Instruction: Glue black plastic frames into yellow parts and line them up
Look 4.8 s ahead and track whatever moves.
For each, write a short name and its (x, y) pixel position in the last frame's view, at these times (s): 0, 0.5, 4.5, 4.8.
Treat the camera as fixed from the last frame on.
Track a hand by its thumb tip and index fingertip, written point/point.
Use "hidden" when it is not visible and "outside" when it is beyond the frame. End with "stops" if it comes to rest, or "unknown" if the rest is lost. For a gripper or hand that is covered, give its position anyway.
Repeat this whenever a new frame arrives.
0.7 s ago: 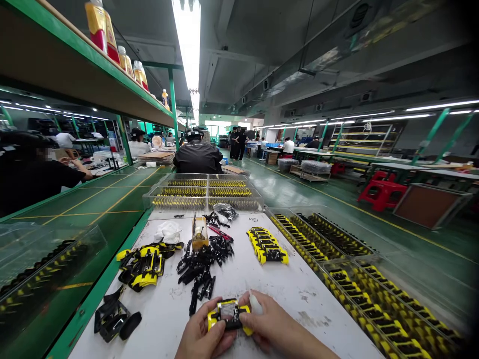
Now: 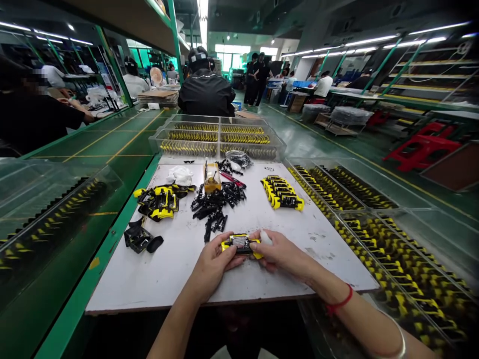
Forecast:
yellow and black plastic part: (241, 244) (242, 246) (229, 252) (223, 241)
small white glue bottle: (266, 238) (268, 244) (228, 222) (242, 206)
left hand: (238, 245)/(234, 233) (238, 248)/(234, 232) (226, 263)/(218, 239) (224, 255)/(212, 234)
right hand: (249, 244)/(250, 244) (251, 251)/(251, 245) (222, 231)/(224, 229) (227, 208)/(230, 203)

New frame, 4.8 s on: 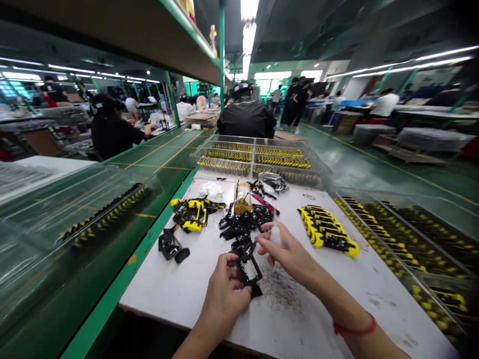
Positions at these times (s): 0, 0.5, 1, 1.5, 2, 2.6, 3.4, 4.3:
small white glue bottle: (275, 235) (284, 247) (278, 266) (273, 265) (274, 265) (273, 264) (276, 264) (296, 264)
right hand: (258, 234)/(262, 229) (271, 247)/(270, 235) (266, 259)/(269, 258) (260, 260)/(266, 259) (261, 258)/(267, 259) (259, 256)/(265, 258) (263, 255)/(267, 258) (282, 254)/(284, 255)

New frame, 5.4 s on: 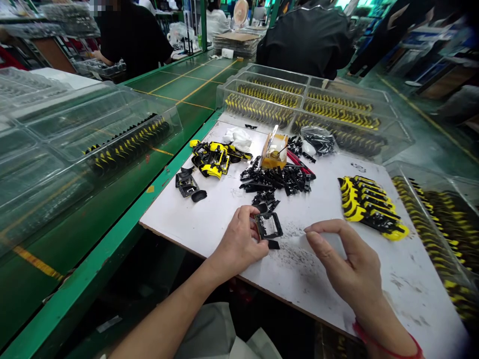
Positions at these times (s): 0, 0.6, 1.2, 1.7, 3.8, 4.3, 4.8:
small white glue bottle: (329, 243) (328, 243) (334, 232) (320, 229) (299, 143) (356, 152) (334, 204)
thin metal tool: hidden hidden hidden hidden (296, 134) (326, 142) (293, 201)
right hand: (309, 233)/(310, 234) (310, 233)/(310, 233) (318, 220)/(319, 220) (308, 217)/(308, 217) (289, 146)/(290, 147) (334, 142)/(332, 146) (299, 194)/(304, 194)

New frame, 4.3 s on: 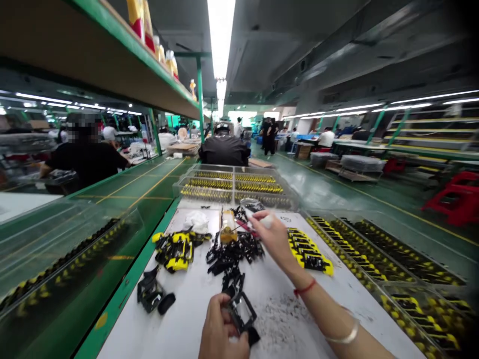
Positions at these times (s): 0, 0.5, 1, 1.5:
small white glue bottle: (264, 222) (269, 265) (276, 262) (277, 278)
thin metal tool: (248, 219) (247, 273) (252, 270) (255, 288)
right hand: (251, 219)/(252, 220) (247, 265)/(252, 263) (253, 263)/(258, 261) (254, 283)/(259, 279)

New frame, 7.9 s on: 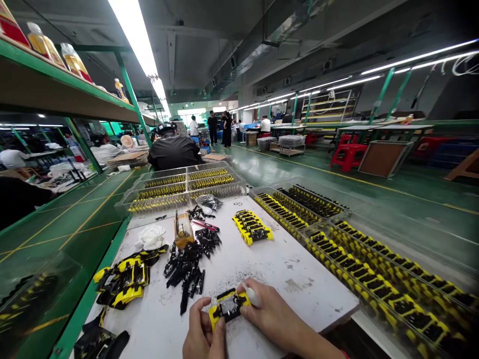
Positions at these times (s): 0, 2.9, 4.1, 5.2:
yellow and black plastic part: (229, 306) (261, 238) stops
yellow and black plastic part: (97, 342) (72, 350) (139, 346) (207, 339)
small white glue bottle: (253, 296) (265, 286) (207, 289) (240, 301)
small black plastic insert: hidden hidden (197, 290) (213, 322)
right hand: (248, 309)/(240, 297) (244, 290)/(247, 283) (203, 298)/(196, 291) (224, 315)/(223, 313)

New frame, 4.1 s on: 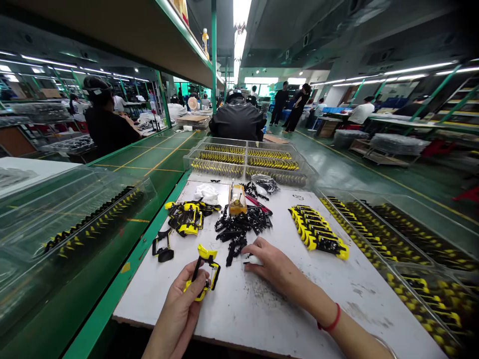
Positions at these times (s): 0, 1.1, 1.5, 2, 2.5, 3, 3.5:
yellow and black plastic part: (203, 272) (257, 303) (259, 297) (263, 281) (263, 274) stops
small white glue bottle: (255, 261) (301, 294) (299, 302) (317, 314) (298, 311) (298, 306) (293, 306)
small black plastic insert: (245, 256) (265, 293) (269, 294) (277, 294) (264, 287) stops
left hand: (209, 271)/(204, 259) (258, 281)/(249, 265) (257, 282)/(250, 268) (259, 274)/(250, 260) (250, 271)/(251, 260) (253, 276)/(252, 262) (256, 278)/(256, 265)
right hand: (250, 266)/(244, 257) (280, 295)/(276, 292) (293, 304)/(281, 299) (293, 294)/(289, 297) (281, 291)/(277, 290) (281, 287)/(277, 284) (282, 291)/(276, 288)

